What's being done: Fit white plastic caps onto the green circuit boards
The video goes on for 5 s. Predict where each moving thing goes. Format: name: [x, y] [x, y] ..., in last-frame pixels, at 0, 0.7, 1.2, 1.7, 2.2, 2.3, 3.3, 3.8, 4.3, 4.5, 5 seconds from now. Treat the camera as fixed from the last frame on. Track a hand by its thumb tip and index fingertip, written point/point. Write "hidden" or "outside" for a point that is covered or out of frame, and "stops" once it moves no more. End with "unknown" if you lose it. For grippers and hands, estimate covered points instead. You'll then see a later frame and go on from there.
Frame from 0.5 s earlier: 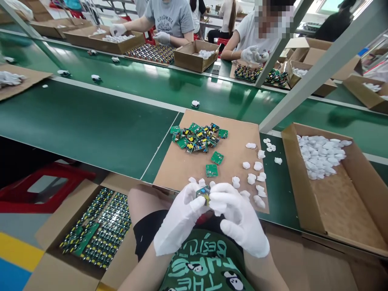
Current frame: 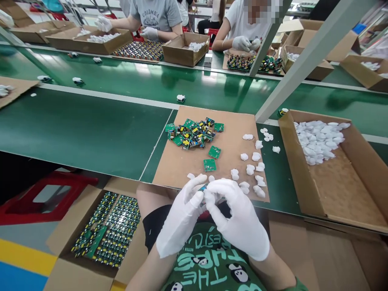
green circuit board: [204, 192] [192, 210] [189, 205] [175, 212] [163, 231] [159, 233] [148, 231] [161, 220] [162, 213] [168, 214] [170, 218]
white plastic cap: [210, 196] [195, 212] [189, 206] [188, 212] [186, 226] [185, 227] [175, 226] [184, 221] [180, 213] [179, 213] [180, 209]
left hand: [202, 189]/[206, 176] [214, 201]/[205, 213] [214, 206]/[220, 213] [217, 220]/[220, 215] [209, 208]/[218, 225] [209, 206]/[219, 220] [221, 240]/[210, 241] [219, 237]/[217, 231] [210, 216]/[213, 234] [214, 227]/[208, 240] [216, 209]/[218, 215]
right hand: [213, 197]/[207, 193] [210, 209]/[198, 208] [203, 227]/[207, 211] [208, 231]/[208, 220] [212, 234]/[208, 213] [213, 232]/[206, 218] [205, 237]/[197, 212] [206, 224]/[197, 214] [205, 231]/[205, 211] [206, 235]/[204, 207] [197, 236]/[196, 211]

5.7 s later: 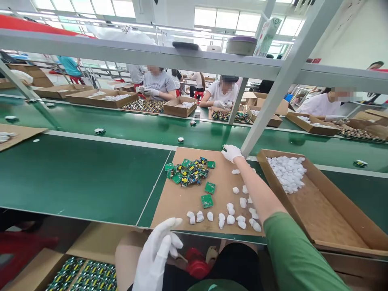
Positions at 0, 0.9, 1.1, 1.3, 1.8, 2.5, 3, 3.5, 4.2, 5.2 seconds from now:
green circuit board: [225, 150] [220, 142] stops
green circuit board: hidden [179, 176] [187, 167] [217, 155] [226, 138] [235, 135] [242, 140] [246, 139] [250, 142] [244, 156]
white plastic cap: [236, 171] [235, 165] [246, 147] [284, 141] [319, 139] [281, 141] [272, 138] [255, 138] [260, 137] [253, 160]
left hand: [171, 228]/[175, 220] [184, 175]/[182, 170] [198, 160]/[194, 164] [233, 145]/[229, 158] [240, 130]/[227, 127] [243, 133]/[236, 123] [244, 128]/[249, 128] [250, 143]/[247, 127] [240, 158]/[247, 131] [263, 144]/[257, 167]
right hand: [219, 148]/[223, 145] [228, 162]/[229, 161] [245, 143]/[237, 140] [293, 141]/[283, 123] [318, 141]/[311, 125] [290, 150]/[294, 141] [278, 150]/[277, 133] [251, 149]/[257, 132] [253, 147]/[267, 127] [254, 167]/[257, 152]

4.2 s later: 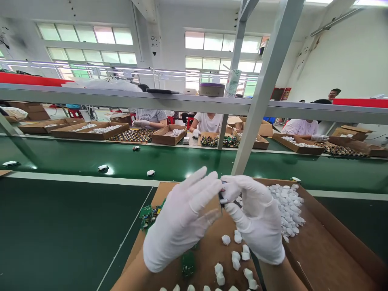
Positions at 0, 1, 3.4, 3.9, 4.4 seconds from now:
green circuit board: [221, 196] [212, 222] [201, 246] [214, 256] [209, 238]
white plastic cap: [229, 192] [220, 231] [206, 250] [219, 259] [217, 243]
left hand: [214, 214]/[216, 182] [226, 213]/[227, 240] [234, 262]/outside unknown
right hand: [224, 202]/[234, 182] [227, 234]/[223, 220] unknown

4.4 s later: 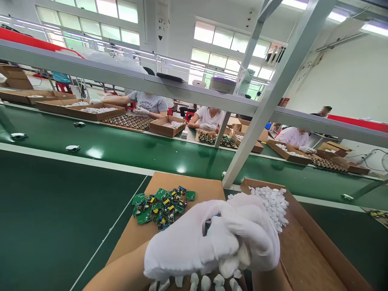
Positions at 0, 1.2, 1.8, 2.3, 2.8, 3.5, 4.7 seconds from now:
green circuit board: [213, 226] [200, 236] [211, 222] [219, 211] [207, 175] [204, 175] [204, 175]
white plastic cap: [223, 231] [216, 235] [215, 226] [213, 219] hidden hidden hidden
white plastic cap: hidden hidden hidden hidden [228, 214] [227, 213] [291, 202]
left hand: [247, 245]/[239, 250] [234, 268]/[224, 241] unknown
right hand: [230, 233]/[223, 220] [215, 239]/[211, 216] unknown

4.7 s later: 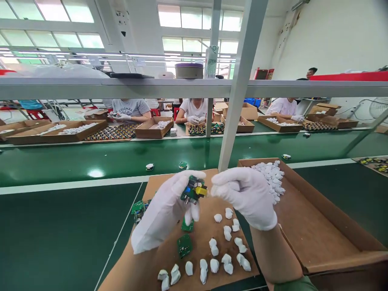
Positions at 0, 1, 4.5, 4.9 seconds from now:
green circuit board: [194, 190] [188, 203] [191, 226] [194, 211]
white plastic cap: [216, 190] [178, 210] [193, 226] [196, 207]
left hand: [190, 174]/[205, 176] [194, 182]/[205, 209] [217, 238]/[215, 235] unknown
right hand: [216, 189]/[215, 185] [191, 216]/[193, 201] [201, 222]/[192, 211] [203, 218]/[191, 189]

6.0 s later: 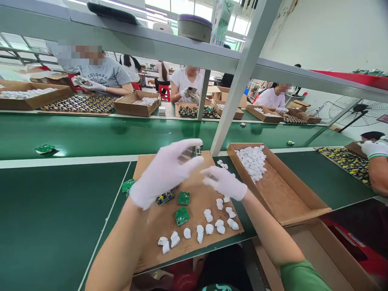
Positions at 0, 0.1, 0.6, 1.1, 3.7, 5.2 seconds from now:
green circuit board: [193, 151] [179, 151] [190, 162] [205, 172] [211, 195] [224, 207]
white plastic cap: [207, 180] [206, 167] [228, 160] [241, 164] [219, 191] [224, 203]
left hand: [200, 157]/[200, 143] [185, 148]/[185, 132] [184, 153]/[193, 143] [203, 148]/[216, 156] [238, 208]/[246, 209] [219, 173]/[222, 214]
right hand: [205, 182]/[200, 178] [203, 163]/[197, 159] [232, 154]/[227, 155] [248, 188]/[242, 168] [220, 203]/[212, 187] unknown

